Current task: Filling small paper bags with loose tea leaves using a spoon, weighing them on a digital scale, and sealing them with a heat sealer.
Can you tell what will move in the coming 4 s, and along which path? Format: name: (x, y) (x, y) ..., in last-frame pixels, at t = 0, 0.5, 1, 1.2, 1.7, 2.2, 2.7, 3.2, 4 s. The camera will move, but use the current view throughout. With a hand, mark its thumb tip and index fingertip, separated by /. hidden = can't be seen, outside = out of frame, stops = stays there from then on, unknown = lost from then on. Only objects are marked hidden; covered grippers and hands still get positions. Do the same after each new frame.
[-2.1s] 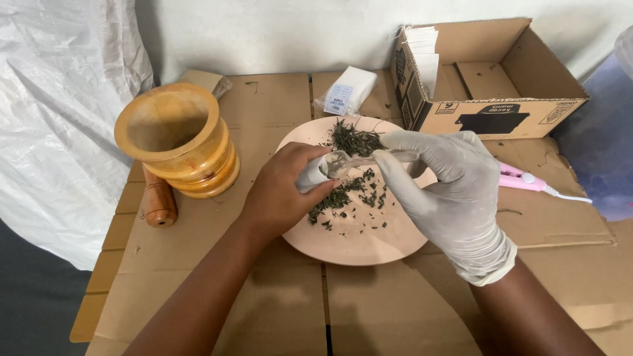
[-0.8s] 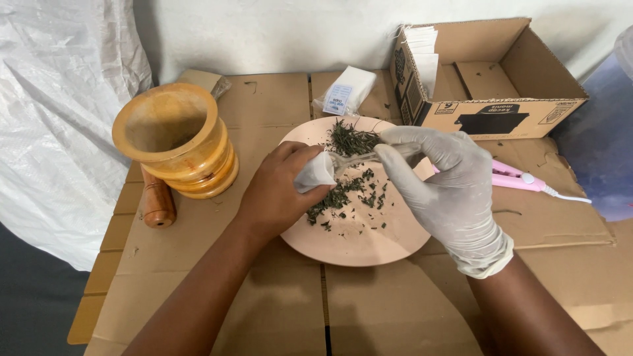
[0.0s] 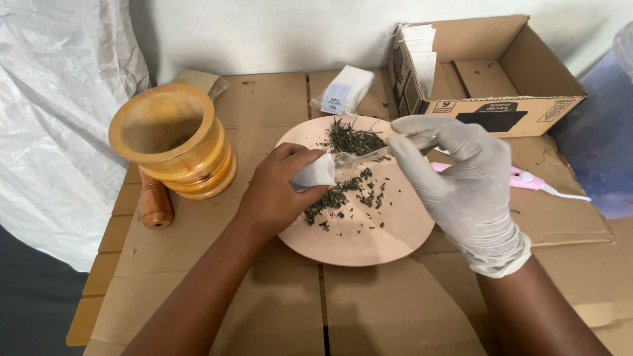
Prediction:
white paper tea bag: (315, 173) (317, 174) (316, 174) (303, 164) (286, 155) (299, 164) (295, 163) (297, 167) (306, 175)
clear plastic spoon: (373, 154) (350, 164) (351, 162) (370, 141) (357, 159) (356, 158) (361, 154) (367, 149) (358, 153)
left hand: (327, 188)/(324, 152) (328, 191)/(328, 150) (321, 190)/(325, 151) (324, 177)/(310, 143) (315, 157)/(291, 137) (323, 166)/(303, 145) (313, 154)/(307, 142) (305, 171)/(311, 152) (330, 180)/(307, 162)
right hand: (389, 135)/(393, 135) (362, 157)/(364, 152) (366, 153)/(368, 144) (407, 122)/(406, 126) (373, 136)/(376, 140) (375, 136)/(378, 140) (381, 132)/(382, 138) (400, 123)/(399, 129) (396, 122)/(394, 125)

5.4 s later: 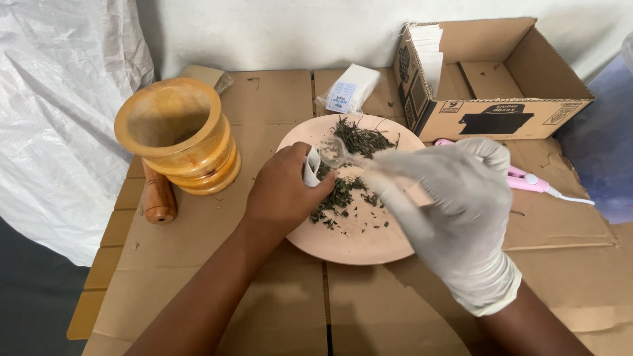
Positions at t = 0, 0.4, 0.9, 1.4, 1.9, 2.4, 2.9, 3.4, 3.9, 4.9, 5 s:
white paper tea bag: (312, 168) (290, 155) (320, 153) (340, 152) (340, 149) (348, 164) (350, 164) (353, 165) (351, 161) (343, 147) (346, 142)
left hand: (333, 174)/(309, 174) (330, 157)/(298, 159) (346, 154)/(329, 157) (327, 156)/(329, 159) (319, 155)/(322, 160) (334, 162)/(332, 164) (334, 164)/(332, 165) (334, 164)/(334, 164) (327, 160)/(329, 157) (344, 165)/(332, 137) (344, 167)/(334, 139)
right hand: (361, 172)/(377, 161) (364, 177)/(374, 155) (344, 174)/(345, 177) (348, 168)/(349, 163) (354, 161)/(352, 155) (352, 160)/(348, 153) (358, 157)/(352, 148) (352, 152)/(348, 150) (354, 152)/(350, 145) (342, 170)/(348, 159) (350, 163)/(357, 156)

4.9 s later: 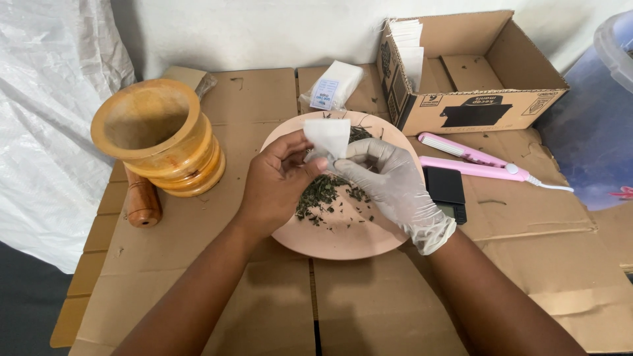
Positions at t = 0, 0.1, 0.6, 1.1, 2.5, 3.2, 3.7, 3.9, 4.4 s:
white paper tea bag: (326, 142) (329, 138) (325, 123) (328, 112) (445, 159) (458, 179) (456, 166) (459, 158) (417, 134)
left hand: (328, 160)/(315, 133) (328, 163)/(318, 135) (320, 152)/(316, 140) (323, 146)/(319, 124) (427, 177)/(432, 168) (434, 185)/(433, 179) (448, 171)/(427, 164) (450, 166)/(431, 168) (407, 146)/(400, 153)
right hand: (326, 166)/(332, 154) (334, 159)/(341, 151) (339, 156)/(347, 145) (352, 148)/(340, 124) (459, 183)/(448, 166) (466, 197)/(458, 190) (459, 179)/(462, 159) (465, 170)/(470, 158) (486, 209)/(463, 206)

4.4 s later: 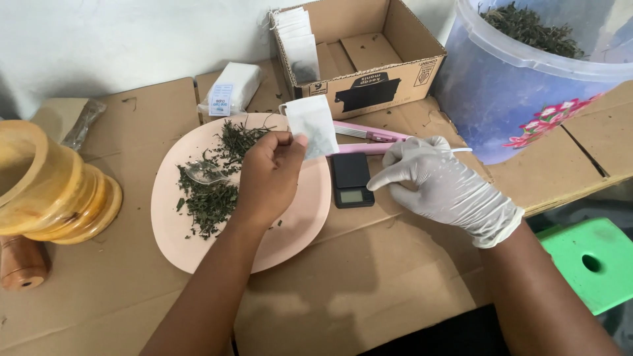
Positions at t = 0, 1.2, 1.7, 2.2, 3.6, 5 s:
white paper tea bag: (312, 127) (351, 146) (352, 154) (352, 154) (352, 154) (353, 136)
left hand: (301, 141)/(302, 148) (334, 161)/(327, 146) (335, 180)/(339, 171) (334, 178)/(341, 171) (331, 179)/(341, 167) (325, 146)/(319, 128)
right hand: (392, 188)/(370, 189) (369, 154)/(375, 120) (369, 150)/(366, 136) (371, 149)/(368, 138) (369, 152)/(364, 142) (352, 153)/(361, 120)

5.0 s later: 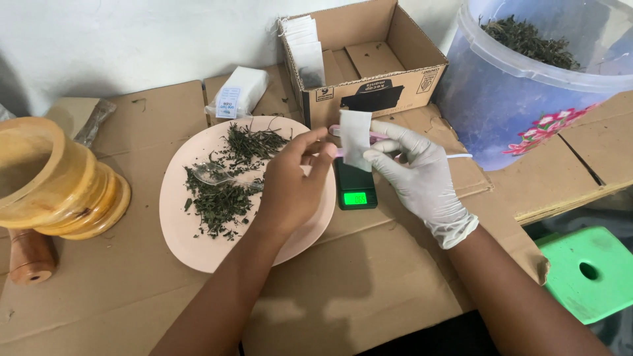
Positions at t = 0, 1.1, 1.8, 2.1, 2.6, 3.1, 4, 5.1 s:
white paper tea bag: (356, 139) (283, 151) (215, 169) (218, 176) (216, 187) (216, 188) (221, 189) (207, 176)
clear plastic spoon: (233, 180) (233, 180) (256, 175) (257, 127) (261, 135) (250, 138) (241, 147) (234, 132)
left hand: (330, 148)/(323, 131) (267, 149)/(265, 141) (206, 173)/(202, 163) (208, 183)/(207, 178) (209, 190)/(205, 191) (206, 190)/(205, 187) (203, 187)/(210, 183) (195, 187)/(192, 169)
right hand: (355, 156)/(364, 124) (315, 181)/(311, 170) (273, 183)/(276, 173) (266, 156)/(256, 141) (244, 155)/(249, 143) (236, 159)/(233, 150) (228, 170)/(223, 160) (265, 149)/(244, 129)

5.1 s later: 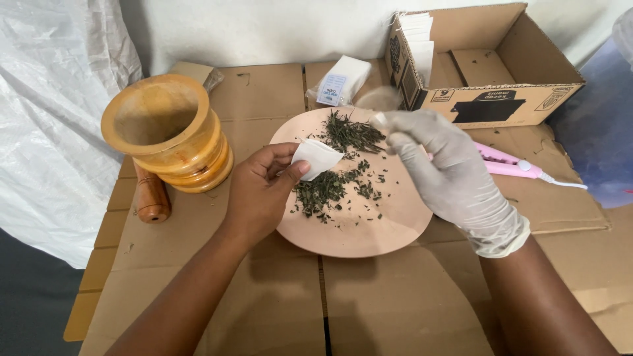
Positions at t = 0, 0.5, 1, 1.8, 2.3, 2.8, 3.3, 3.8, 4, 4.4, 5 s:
white paper tea bag: (315, 158) (318, 160) (320, 164) (322, 170) (323, 171) (323, 171) (326, 160) (312, 152) (321, 151) (341, 156) (370, 119)
clear plastic spoon: (382, 121) (376, 149) (373, 150) (358, 161) (354, 162) (358, 163) (368, 155) (376, 148) hidden hidden hidden
left hand: (305, 166)/(301, 148) (306, 167)/(302, 153) (308, 169)/(304, 157) (309, 167)/(312, 158) (311, 168)/(316, 162) (309, 166)/(313, 161) (303, 162)/(306, 159) (282, 150)/(287, 149) (295, 157)/(297, 150) (335, 172)/(314, 147) (357, 158)/(358, 136)
right hand: (398, 142)/(380, 120) (391, 151)/(375, 141) (395, 154)/(378, 145) (375, 165)/(367, 161) (375, 166)/(368, 167) (371, 167)/(362, 159) (377, 160)/(368, 148) (373, 164)/(368, 156) (346, 170)/(346, 148) (345, 159)/(343, 145) (382, 143)/(387, 96)

